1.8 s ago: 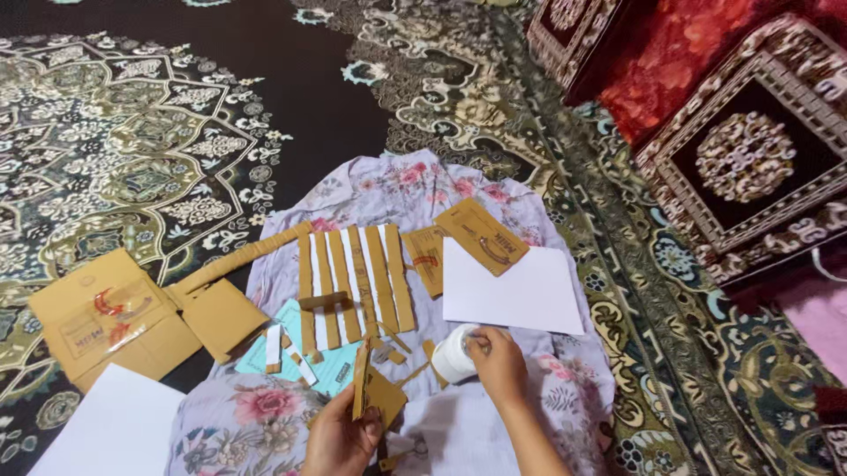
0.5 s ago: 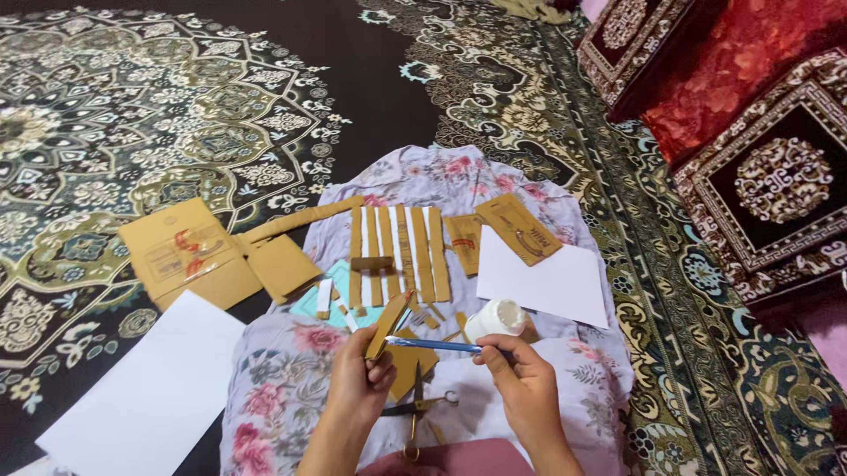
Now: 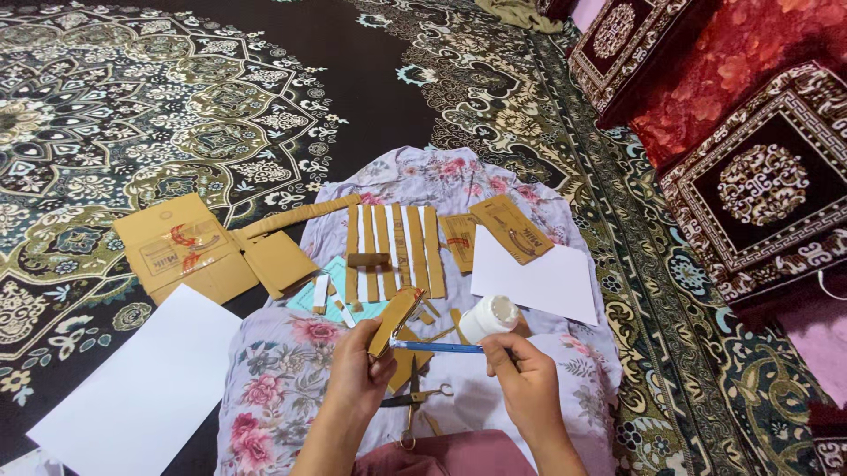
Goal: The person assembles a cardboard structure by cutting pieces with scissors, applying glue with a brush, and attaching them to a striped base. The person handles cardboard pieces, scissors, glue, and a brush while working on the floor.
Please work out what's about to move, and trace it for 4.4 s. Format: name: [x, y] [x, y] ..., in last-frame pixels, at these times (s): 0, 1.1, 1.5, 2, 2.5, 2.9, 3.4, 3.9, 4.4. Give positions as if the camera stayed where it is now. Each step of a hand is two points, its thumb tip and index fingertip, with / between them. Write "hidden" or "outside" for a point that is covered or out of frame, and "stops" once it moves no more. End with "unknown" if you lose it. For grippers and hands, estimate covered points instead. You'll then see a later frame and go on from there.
blue glue brush: [447, 348] [439, 342] [425, 352] [441, 341] [420, 355] [414, 364] [452, 339] [436, 360] [509, 311]
left hand: [376, 320]/[376, 336] [384, 324]/[390, 331] [380, 322]/[380, 336] [388, 326]/[387, 336] [384, 325]/[380, 341] [384, 329]/[381, 344] [388, 331]/[394, 337] [393, 330]/[399, 336] [391, 332]/[400, 333]
right hand: [491, 345]/[482, 346] [480, 346]/[472, 343] [457, 369]/[454, 361] [458, 358]/[468, 372] [449, 366]/[463, 385] [441, 377]/[455, 393] [467, 360]/[473, 366] [464, 372]/[462, 375] [528, 335]/[520, 337]

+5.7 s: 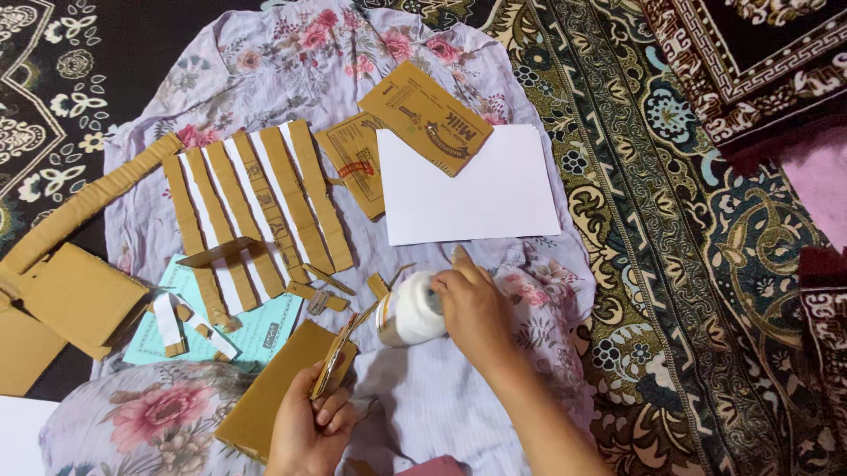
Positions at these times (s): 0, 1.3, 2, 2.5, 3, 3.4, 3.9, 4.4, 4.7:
blue glue brush: [438, 292] [403, 444] outside outside [392, 442] [423, 418] [414, 410] [454, 412] [424, 423]
small folded cardboard piece: [336, 354] [307, 418] [281, 443] [283, 446] [289, 451] [294, 449] [306, 449] [308, 441] [311, 440]
left hand: [317, 364]/[333, 361] [284, 424]/[280, 465] [255, 461]/[282, 460] [255, 463]/outside [263, 462]/outside [268, 460]/outside [282, 459]/outside [278, 449]/outside [285, 450]/outside
right hand: [438, 284]/[441, 281] [510, 445]/[484, 432] [478, 474]/[457, 456] [485, 475]/[463, 457] [487, 448]/[472, 430] [512, 434]/[497, 418] [523, 426]/[513, 405] [556, 430]/[548, 408] [537, 431]/[530, 412]

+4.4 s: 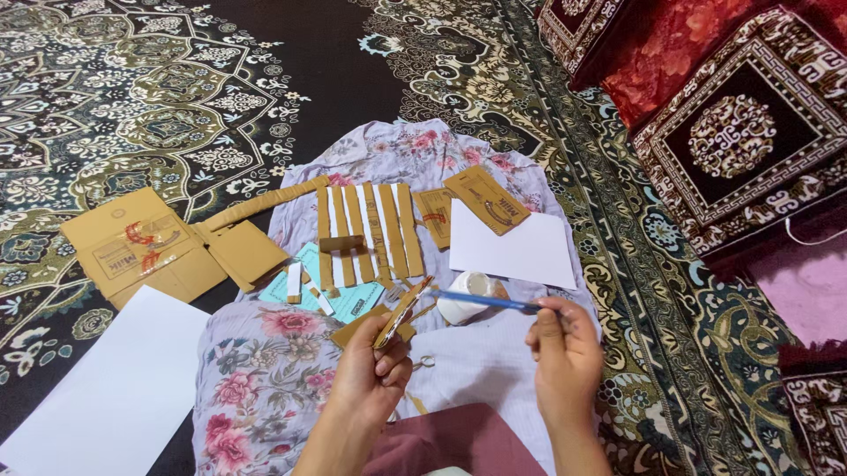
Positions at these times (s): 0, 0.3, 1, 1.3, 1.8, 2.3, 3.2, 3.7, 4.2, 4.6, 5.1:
blue glue brush: [490, 301] [472, 306] [508, 286] [513, 276] [473, 274] [503, 274] [490, 291] [485, 288] [483, 289] [459, 304] [440, 301]
small folded cardboard piece: [402, 312] [404, 312] [409, 316] [398, 318] [407, 316] [400, 313] [399, 311] [396, 311] [395, 310] [391, 310] [384, 307]
left hand: [384, 316]/[382, 332] [388, 317]/[386, 332] [390, 322]/[394, 331] [383, 324]/[381, 337] [391, 322]/[388, 332] [385, 318]/[384, 329] [381, 315]/[378, 333] [381, 315]/[377, 332] [377, 316]/[375, 330] [376, 316]/[372, 335] [372, 321]/[389, 315]
right hand: [547, 311]/[544, 304] [536, 313]/[533, 304] [550, 308]/[548, 302] [540, 284]/[544, 280] [474, 272]/[480, 275] [524, 281]/[527, 281] [548, 293]/[535, 296] [554, 295]/[544, 290] [537, 306]/[535, 297] [511, 320]/[516, 310] [484, 331]/[489, 317]

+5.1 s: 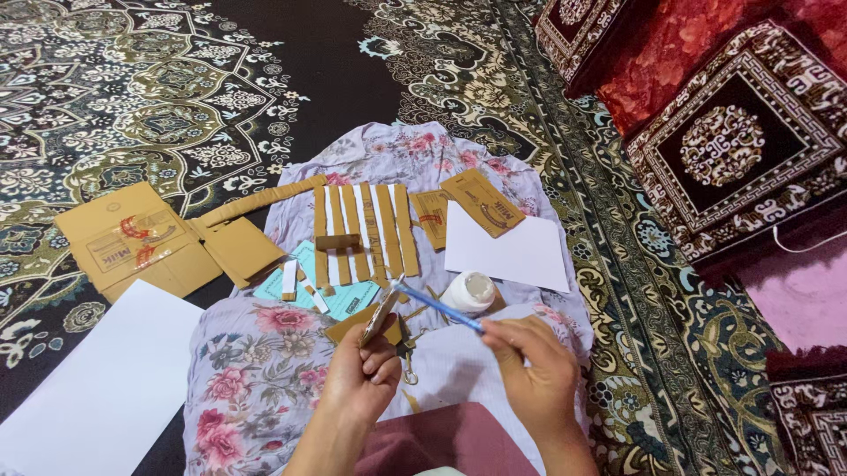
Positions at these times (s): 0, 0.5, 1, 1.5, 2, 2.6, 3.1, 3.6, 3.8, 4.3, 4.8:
blue glue brush: [441, 307] [420, 334] [435, 315] [436, 314] [446, 304] [413, 330] [515, 294] [476, 293] stops
small folded cardboard piece: [383, 311] [379, 308] [375, 310] [377, 312] [376, 314] [374, 309] [373, 313] [381, 306] [375, 294] [381, 224] [385, 214]
left hand: [371, 324]/[387, 319] [366, 319]/[365, 327] [368, 326]/[384, 318] [369, 327]/[387, 319] [368, 327]/[386, 320] [361, 324]/[370, 324] [353, 319]/[366, 324] [375, 317]/[375, 324] [380, 298]/[378, 311] [393, 251]/[390, 253] [377, 286]/[372, 263]
right hand: [483, 337]/[488, 323] [474, 351]/[475, 336] [487, 337]/[488, 325] [494, 334]/[493, 321] [493, 328]/[493, 316] [469, 341]/[468, 329] [546, 308]/[547, 303] [492, 284]/[505, 274] [411, 318]/[412, 291] [408, 226]/[400, 219] [399, 213]/[395, 207]

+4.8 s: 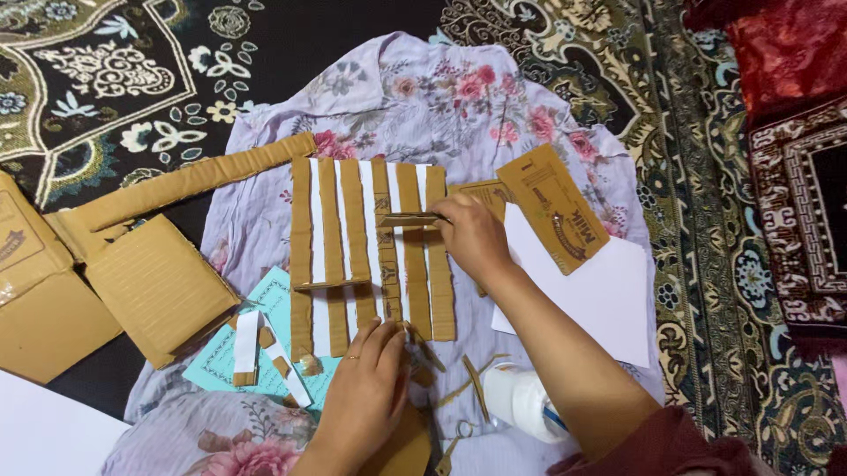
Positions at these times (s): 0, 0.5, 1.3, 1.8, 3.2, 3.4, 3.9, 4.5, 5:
small folded cardboard piece: [414, 219] [397, 218] [392, 224] [388, 229] [377, 226] [377, 227] [375, 227] [372, 227] [386, 226]
left hand: [402, 371]/[397, 331] [406, 358]/[397, 328] [397, 354]/[390, 335] [401, 354]/[393, 329] [351, 235]/[351, 238] [351, 234]/[350, 238] [349, 234]/[348, 237] [346, 234]/[348, 237] [354, 236]/[347, 225]
right hand: [438, 222]/[432, 211] [420, 218]/[417, 210] [402, 234]/[399, 201] [401, 228]/[390, 223] [398, 228]/[384, 224] [398, 227]/[384, 223] [398, 228]/[384, 224] [394, 226]/[382, 223] [442, 223]/[430, 201]

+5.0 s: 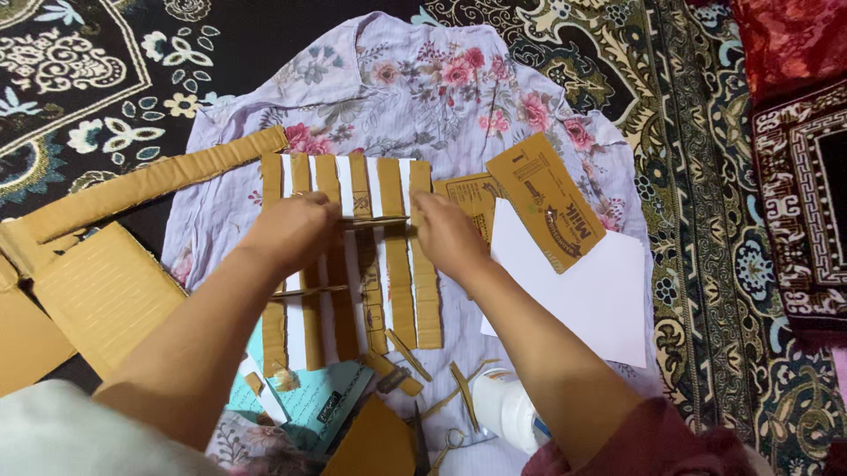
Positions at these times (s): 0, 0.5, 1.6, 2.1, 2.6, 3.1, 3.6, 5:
left hand: [335, 236]/[328, 224] [280, 224]/[261, 220] [300, 242]/[320, 220] [306, 238]/[316, 211] [310, 241]/[323, 211] [307, 234]/[331, 218] [305, 237]/[327, 219] [301, 235]/[323, 210]
right hand: [430, 221]/[416, 197] [431, 235]/[433, 223] [380, 223]/[374, 212] [386, 222]/[377, 218] [383, 228]/[369, 219] [379, 226]/[366, 218] [376, 225]/[364, 215] [375, 241]/[346, 197]

